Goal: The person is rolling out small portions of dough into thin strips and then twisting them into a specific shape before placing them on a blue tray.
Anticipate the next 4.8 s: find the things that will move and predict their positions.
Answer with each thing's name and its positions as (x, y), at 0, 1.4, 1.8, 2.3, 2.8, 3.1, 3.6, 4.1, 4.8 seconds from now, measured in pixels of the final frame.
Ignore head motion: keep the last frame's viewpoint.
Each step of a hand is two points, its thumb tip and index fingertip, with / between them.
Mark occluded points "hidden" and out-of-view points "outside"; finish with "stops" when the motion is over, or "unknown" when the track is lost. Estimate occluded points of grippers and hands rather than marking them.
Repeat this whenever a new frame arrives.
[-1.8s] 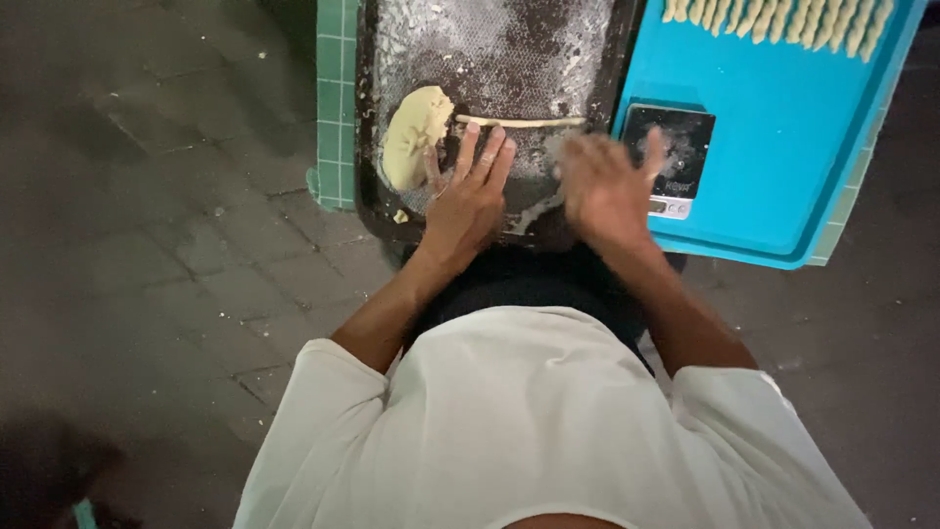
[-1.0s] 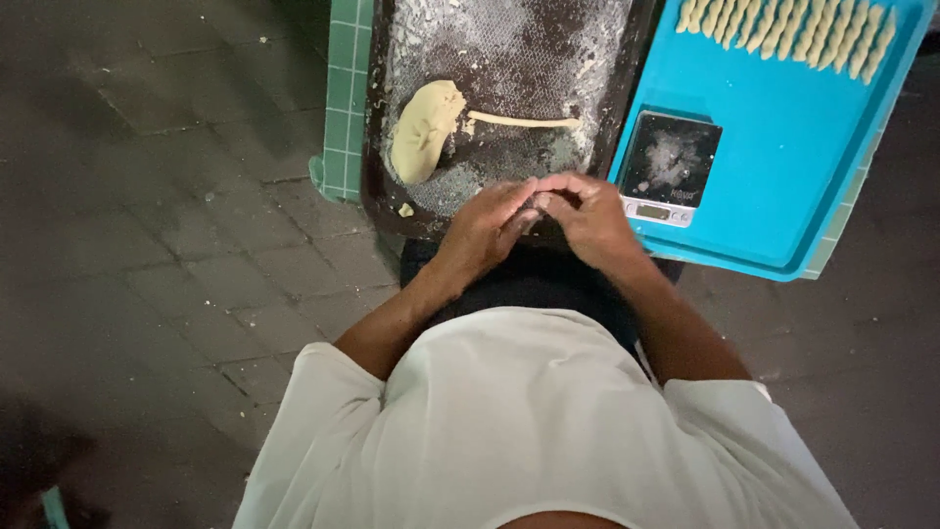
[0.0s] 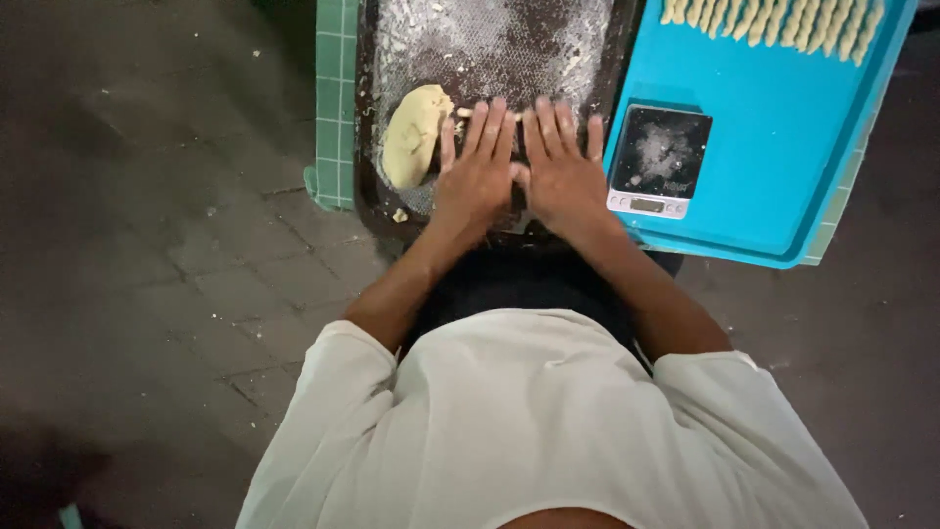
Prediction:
thin dough strip: (519, 116) (554, 116) (561, 116) (575, 116) (576, 123) (581, 131) (580, 156) (580, 161) (604, 160)
left hand: (514, 158)/(511, 113) (533, 146)/(537, 110) (544, 142)/(553, 130) (546, 137)/(548, 108) (557, 139)/(552, 103) (555, 137)/(550, 105) (556, 156)/(563, 128) (558, 155)/(558, 129) (586, 164)/(583, 130)
right hand: (511, 162)/(528, 113) (572, 110)/(562, 103) (580, 106)/(569, 103) (601, 98)/(597, 94) (606, 110)/(592, 110) (590, 153)/(593, 121) (598, 144)/(600, 141) (584, 177)/(591, 165) (627, 159)/(634, 166)

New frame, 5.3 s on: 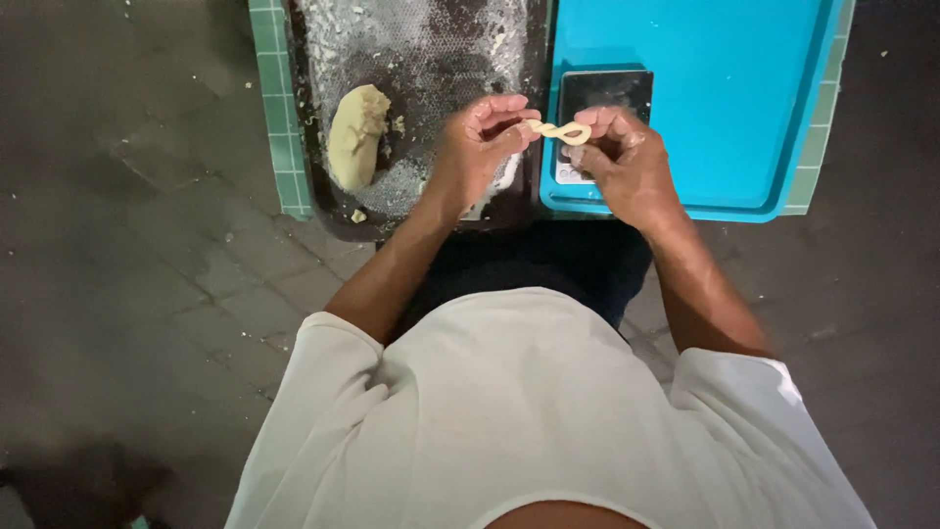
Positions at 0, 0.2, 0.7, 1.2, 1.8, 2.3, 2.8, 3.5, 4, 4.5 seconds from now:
thin dough strip: (560, 132) (572, 131) (599, 131) (616, 127) (653, 95) (762, 44) (791, 25) (800, 20) (804, 16) (800, 24)
left hand: (530, 131)/(528, 102) (545, 131)/(542, 103) (576, 129)/(574, 103) (589, 128)/(591, 98) (636, 84)/(641, 55) (760, 14)/outside outside unknown
right hand: (569, 148)/(576, 126) (589, 139)/(590, 134) (633, 134)/(627, 125) (658, 128)/(650, 131) (679, 118)/(674, 119) (777, 72)/(789, 66) (810, 52)/(820, 51) (802, 57)/(808, 57) (801, 59)/(805, 59) (809, 82)/(826, 64)

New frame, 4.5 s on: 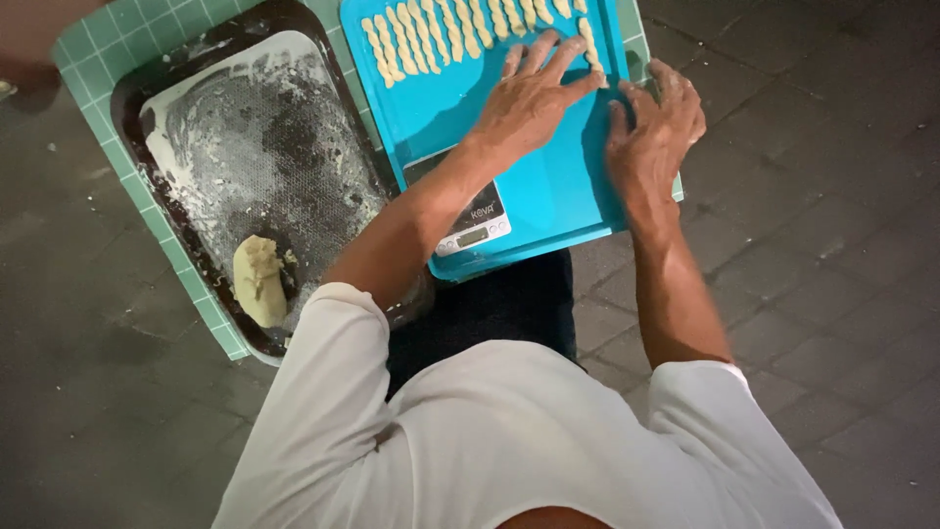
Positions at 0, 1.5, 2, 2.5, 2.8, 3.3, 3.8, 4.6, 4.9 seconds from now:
large dough lump: (260, 281) (260, 281) (260, 281) (260, 281) (250, 265) (264, 264) (257, 259) (256, 257) (245, 268)
left hand: (564, 91)/(597, 76) (462, 359)/(472, 283) (441, 299)/(430, 273) (433, 293)/(425, 282) (271, 284)/(265, 268) (282, 276)/(237, 258) (269, 258)/(235, 248) (261, 252)/(246, 248) (253, 260)/(240, 250)
right hand: (616, 103)/(620, 85) (415, 224)/(420, 215) (434, 167)/(425, 149) (427, 190)/(423, 176) (386, 254)/(384, 260) (267, 264)/(230, 256) (266, 259)/(254, 253) (275, 261)/(266, 260) (284, 265)/(277, 264)

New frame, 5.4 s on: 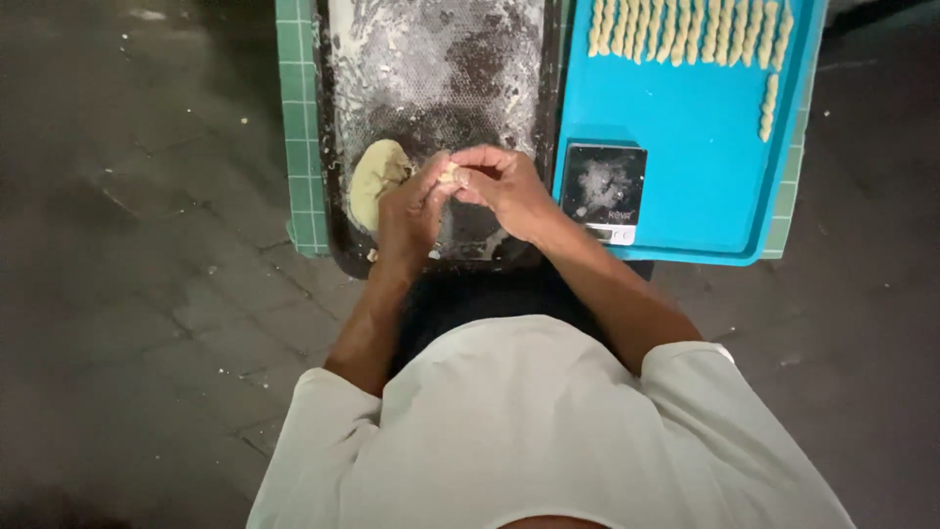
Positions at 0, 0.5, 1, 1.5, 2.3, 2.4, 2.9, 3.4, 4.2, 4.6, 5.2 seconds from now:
small dough piece: (451, 175) (472, 177) (458, 180) (415, 158) (485, 171) (467, 174) (426, 189) (524, 191) (633, 188) (623, 177) (618, 175)
left hand: (453, 186)/(443, 155) (472, 183)/(471, 153) (443, 177)/(450, 174) (381, 180)/(376, 172) (383, 179)/(378, 175) (379, 180)/(375, 175) (421, 193)/(420, 170) (515, 204)/(519, 191) (487, 192)/(495, 175) (472, 189)/(480, 169) (483, 194)/(492, 172)
right hand: (456, 173)/(453, 158) (480, 174)/(476, 163) (468, 178)/(464, 169) (414, 173)/(411, 151) (484, 178)/(481, 160) (470, 179)/(461, 164) (428, 185)/(427, 168) (529, 192)/(517, 173) (635, 184)/(636, 174) (692, 181)/(679, 156) (612, 185)/(611, 168)

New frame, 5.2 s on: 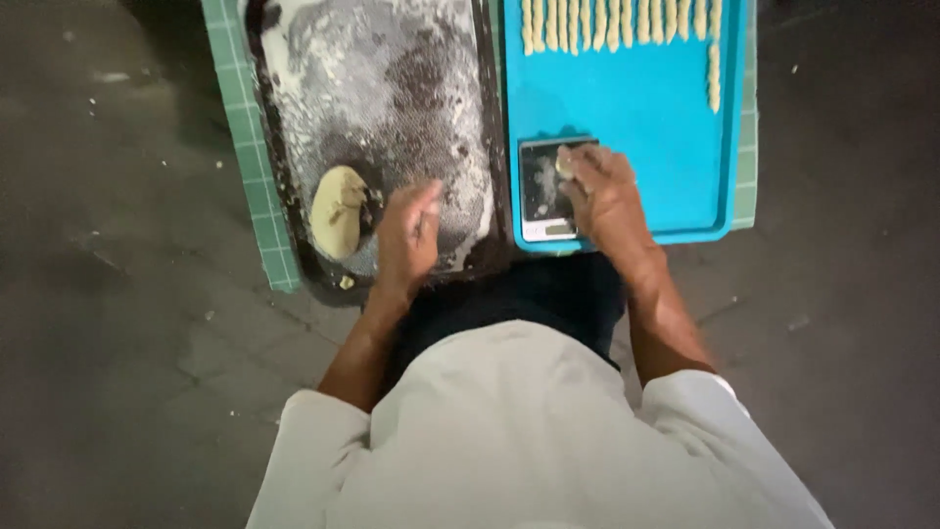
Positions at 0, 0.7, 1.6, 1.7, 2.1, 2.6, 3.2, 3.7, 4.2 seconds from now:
small dough piece: (564, 165) (485, 196) (460, 209) (462, 214) (463, 216) (448, 214) (459, 204) (465, 226) (456, 202)
left hand: (434, 205)/(439, 182) (477, 211)/(474, 185) (453, 207)/(458, 195) (453, 208)/(450, 192) (457, 219)/(463, 219) (445, 217)/(447, 223) (456, 212)/(457, 203) (460, 214)/(459, 215) (449, 192)/(449, 191)
right hand: (563, 175)/(557, 159) (490, 206)/(490, 190) (460, 219)/(462, 201) (464, 214)/(468, 203) (465, 203)/(468, 191) (455, 219)/(450, 196) (455, 218)/(460, 195) (467, 217)/(464, 184) (448, 218)/(456, 189)

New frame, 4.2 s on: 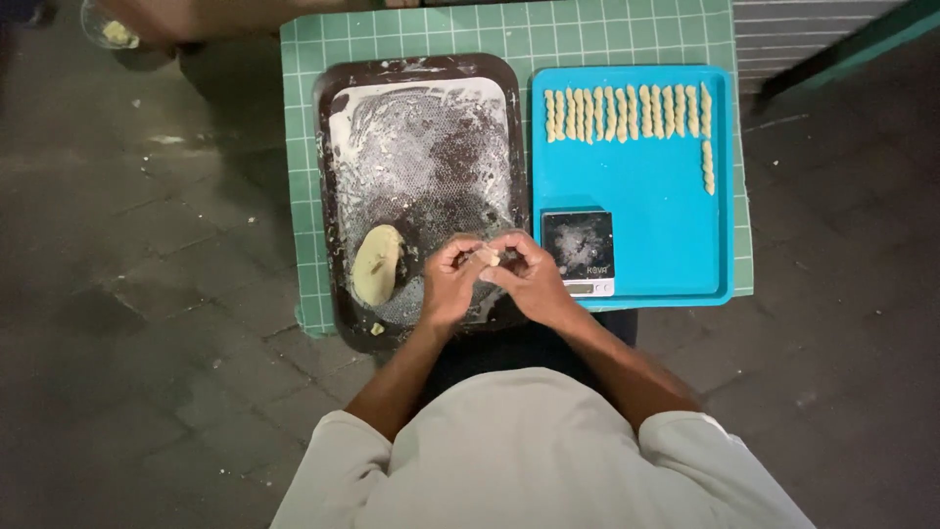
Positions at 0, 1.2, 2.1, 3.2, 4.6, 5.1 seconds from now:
right hand: (482, 271)/(490, 246) (501, 251)/(503, 242) (478, 265)/(478, 249) (493, 250)/(494, 240) (480, 250)/(486, 232) (477, 255)/(480, 238)

